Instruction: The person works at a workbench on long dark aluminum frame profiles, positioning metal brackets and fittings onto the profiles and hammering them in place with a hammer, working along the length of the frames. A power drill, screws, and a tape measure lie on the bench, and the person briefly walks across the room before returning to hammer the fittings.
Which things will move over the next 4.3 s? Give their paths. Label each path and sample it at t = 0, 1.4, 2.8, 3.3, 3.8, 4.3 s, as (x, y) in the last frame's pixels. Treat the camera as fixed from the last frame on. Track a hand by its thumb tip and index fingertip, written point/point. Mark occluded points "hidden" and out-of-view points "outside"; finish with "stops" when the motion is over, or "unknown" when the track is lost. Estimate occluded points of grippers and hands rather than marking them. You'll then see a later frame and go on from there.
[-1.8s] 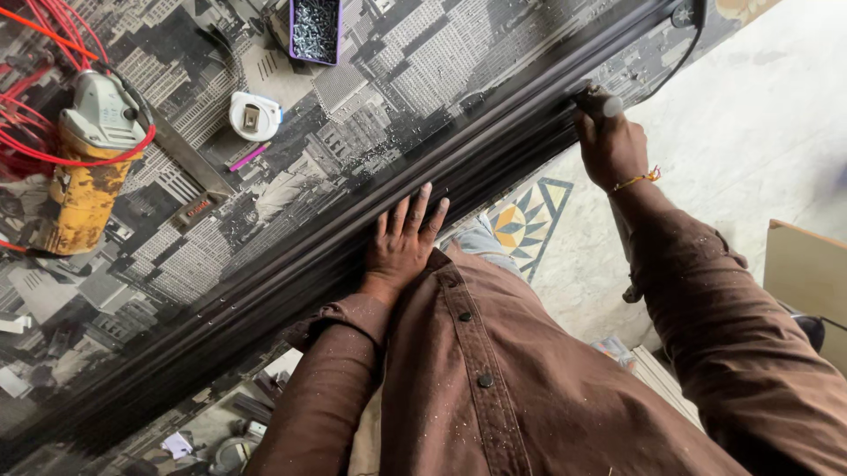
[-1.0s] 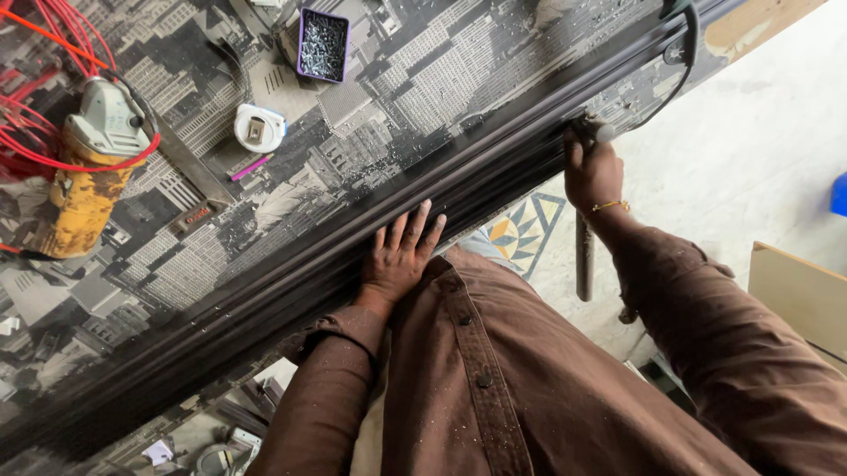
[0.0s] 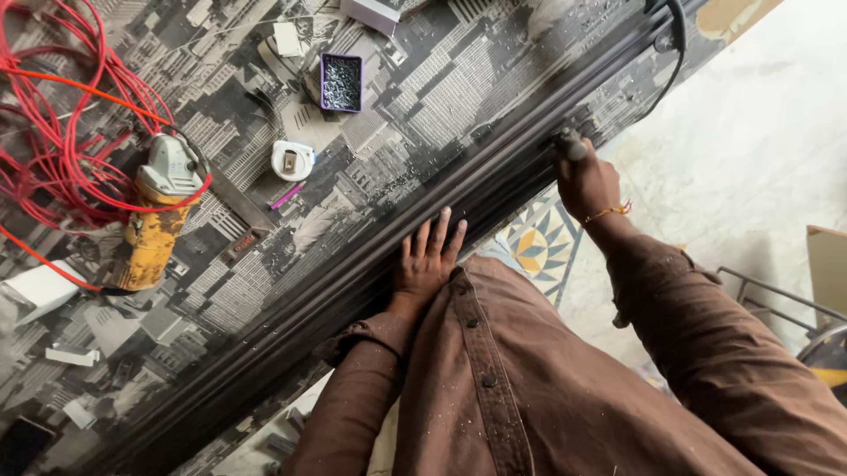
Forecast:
metal-headed hammer: (585, 196) (411, 401) outside outside outside outside
left hand: (451, 240)/(464, 213) (447, 375)/(410, 363) outside outside outside outside
right hand: (554, 150)/(561, 142) (427, 426)/(398, 426) (277, 399)/(234, 381) (271, 413)/(233, 379) (273, 406)/(232, 380) (276, 402)/(234, 380)

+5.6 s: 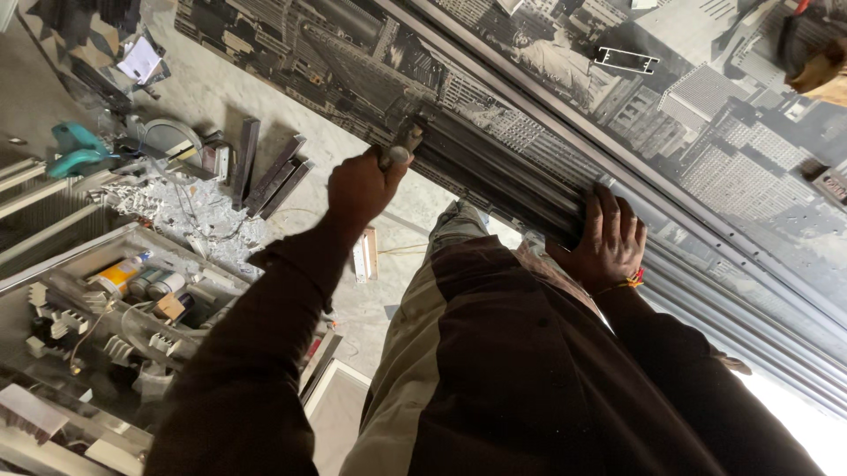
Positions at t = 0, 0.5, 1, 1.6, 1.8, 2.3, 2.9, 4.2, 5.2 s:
metal-headed hammer: (375, 178) (388, 187) (393, 187) (391, 186) (395, 176) (378, 159) (406, 179) (434, 180) (392, 177)
left hand: (407, 159)/(383, 169) (417, 162)/(397, 168) (422, 163)/(399, 172) (413, 160)/(402, 155) (418, 147)/(407, 154) (412, 140)/(390, 144) (430, 142)/(417, 146) (456, 150)/(443, 155) (422, 159)/(405, 129)

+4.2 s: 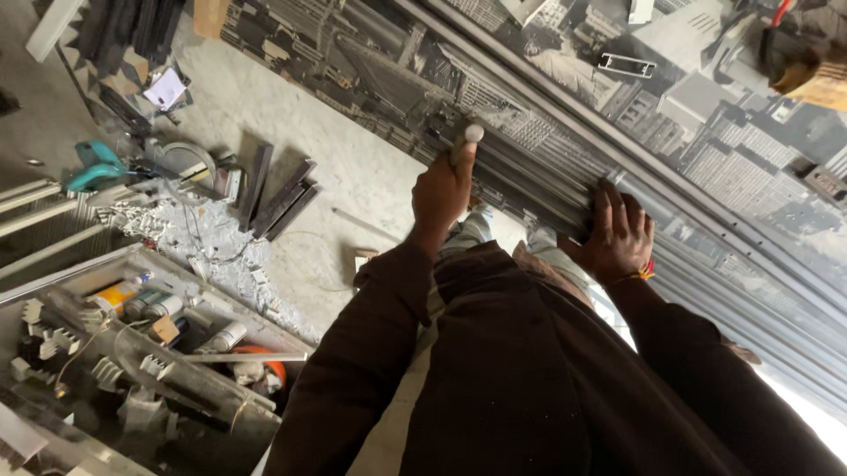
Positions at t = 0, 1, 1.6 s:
metal-headed hammer: (449, 181) (411, 173) (413, 180)
left hand: (471, 151)/(456, 160) (439, 157)/(426, 127) (437, 174)/(428, 142)

